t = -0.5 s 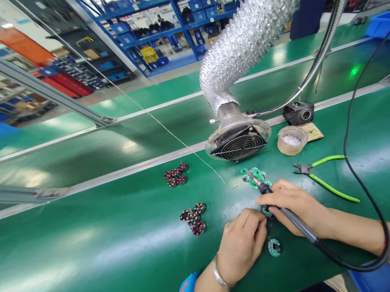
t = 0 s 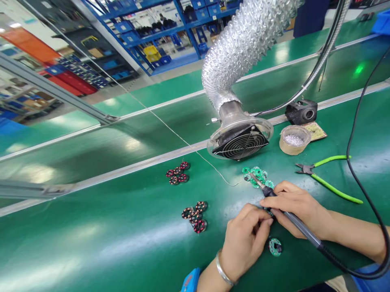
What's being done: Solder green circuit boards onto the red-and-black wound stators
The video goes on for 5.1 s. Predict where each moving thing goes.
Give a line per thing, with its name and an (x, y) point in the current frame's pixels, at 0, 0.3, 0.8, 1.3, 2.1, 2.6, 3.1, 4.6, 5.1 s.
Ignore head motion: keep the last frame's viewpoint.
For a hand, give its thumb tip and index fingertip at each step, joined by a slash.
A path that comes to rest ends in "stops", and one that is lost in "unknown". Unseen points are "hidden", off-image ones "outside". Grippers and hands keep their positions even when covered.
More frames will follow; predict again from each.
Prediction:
soldering iron: (284, 209) (284, 219) (289, 224) (323, 230) (320, 231) (328, 228) hidden hidden hidden
red-and-black wound stator: hidden hidden hidden hidden hidden hidden hidden (195, 177) (200, 186)
left hand: (266, 219)/(270, 223) (268, 220)/(263, 225) (267, 219)/(263, 226) (267, 219)/(265, 227) (265, 217)/(265, 227) (265, 218)/(264, 226) (275, 226)/(266, 208) (196, 167)/(202, 169) unknown
right hand: (276, 209)/(261, 206) (278, 215)/(261, 215) (283, 220)/(266, 219) (314, 235)/(295, 228) (312, 235)/(297, 233) (319, 235)/(300, 223) unknown

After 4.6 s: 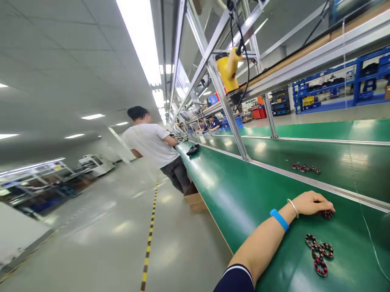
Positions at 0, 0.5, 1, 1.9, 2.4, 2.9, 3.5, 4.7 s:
red-and-black wound stator: (327, 213) (333, 226) (339, 242) stops

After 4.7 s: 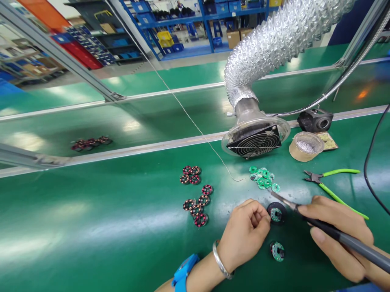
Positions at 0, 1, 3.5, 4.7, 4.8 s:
soldering iron: (329, 230) (300, 214) (321, 204) (311, 218) (311, 217)
bunch of red-and-black stators: (191, 175) (191, 175) (205, 187) (209, 192) (209, 192)
red-and-black wound stator: hidden hidden hidden (255, 208) (264, 211)
left hand: (264, 220)/(266, 226) (271, 218)/(274, 216) (202, 184)/(212, 178) (259, 215)/(258, 197) (266, 218)/(269, 200)
right hand: (314, 228)/(299, 215) (285, 220)/(278, 209) (305, 206)/(298, 203) (300, 211)/(290, 208) (300, 210)/(290, 207)

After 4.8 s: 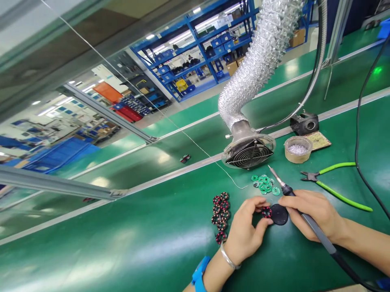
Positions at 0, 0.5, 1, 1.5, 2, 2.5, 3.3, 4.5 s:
soldering iron: (301, 211) (300, 204) (288, 217) (291, 192) (294, 196) (298, 195) (288, 214) (288, 218)
red-and-black wound stator: (266, 213) (276, 216) (276, 214) (275, 215) (275, 215) (275, 215) (273, 214) hidden
green ring circuit board: hidden hidden hidden (274, 191) (274, 202) (280, 199) (273, 214) hidden
left hand: (269, 218)/(267, 201) (281, 224)/(279, 211) (260, 209)/(262, 214) (266, 212)/(267, 213) (270, 206)/(272, 209) (269, 220)/(276, 211) (262, 217)/(267, 219) (267, 216)/(269, 220)
right hand: (292, 207)/(280, 204) (291, 201)/(279, 198) (281, 220)/(272, 217) (279, 192)/(277, 185) (277, 200)/(277, 190) (285, 204)/(277, 195) (279, 219)/(269, 212) (281, 218)/(268, 216)

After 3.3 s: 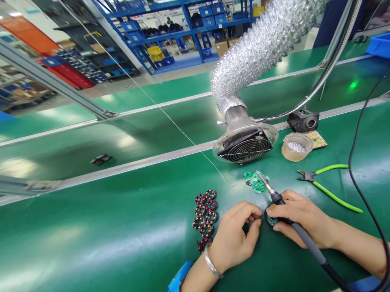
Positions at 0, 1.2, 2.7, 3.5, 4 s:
soldering iron: (290, 219) (292, 225) (321, 251) (327, 250) (287, 217)
right hand: (278, 223)/(269, 217) (281, 224)/(269, 222) (312, 250)/(300, 246) (320, 248)/(306, 245) (277, 216)/(265, 217)

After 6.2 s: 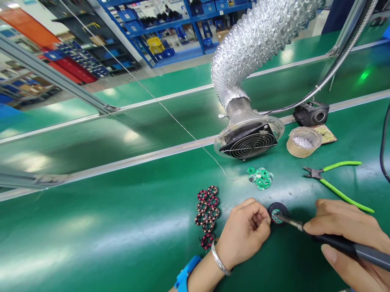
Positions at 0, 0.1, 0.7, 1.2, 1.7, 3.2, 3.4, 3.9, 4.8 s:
soldering iron: (336, 241) (340, 237) (295, 219) (299, 226) (298, 233) (330, 249) (339, 243) (294, 221) (296, 215)
left hand: (264, 222)/(268, 227) (264, 222)/(268, 228) (283, 227)/(278, 217) (276, 222)/(273, 229) (267, 223)/(268, 229) (266, 224)/(270, 230) (266, 224)/(269, 230) (271, 223)/(270, 229) (270, 223)/(275, 219)
right hand: (326, 238)/(309, 235) (326, 238)/(308, 230) (284, 221)/(272, 216) (287, 221)/(272, 220) (291, 228)/(271, 225) (320, 247)/(306, 246) (326, 245)/(308, 239) (284, 222)/(270, 218) (284, 221)/(274, 213)

